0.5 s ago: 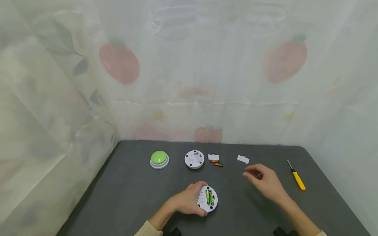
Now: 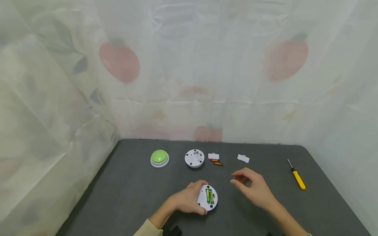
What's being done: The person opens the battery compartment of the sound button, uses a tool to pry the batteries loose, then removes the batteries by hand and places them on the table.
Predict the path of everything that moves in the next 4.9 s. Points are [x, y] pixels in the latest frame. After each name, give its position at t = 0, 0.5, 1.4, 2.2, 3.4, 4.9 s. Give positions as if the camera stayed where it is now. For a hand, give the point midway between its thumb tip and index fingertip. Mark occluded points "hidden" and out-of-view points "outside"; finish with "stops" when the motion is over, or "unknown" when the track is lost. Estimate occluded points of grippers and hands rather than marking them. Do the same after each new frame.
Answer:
green battery: [211, 196] [211, 196] [211, 196] [220, 188] [239, 166] [243, 162]
right hand: [228, 181] [214, 193] [208, 201] [219, 191] [240, 168] [243, 163]

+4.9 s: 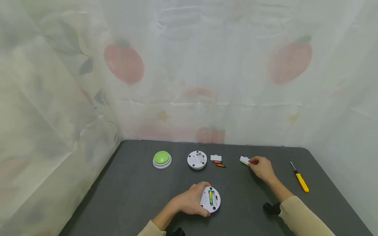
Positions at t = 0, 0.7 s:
right hand: [246, 165] [234, 168]

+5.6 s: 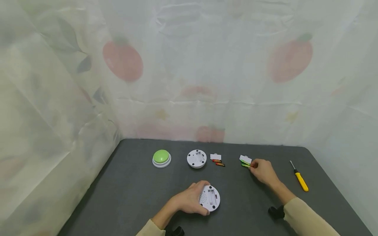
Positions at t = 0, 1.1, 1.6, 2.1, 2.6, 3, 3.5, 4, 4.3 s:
white round sound button: hidden [209, 198] [209, 198] [210, 197] [218, 194] [230, 189] [244, 184] [255, 179] [258, 176]
right hand: [247, 169] [240, 172] [219, 187] [211, 198] [219, 195] [233, 191] [245, 185] [255, 181] [258, 178]

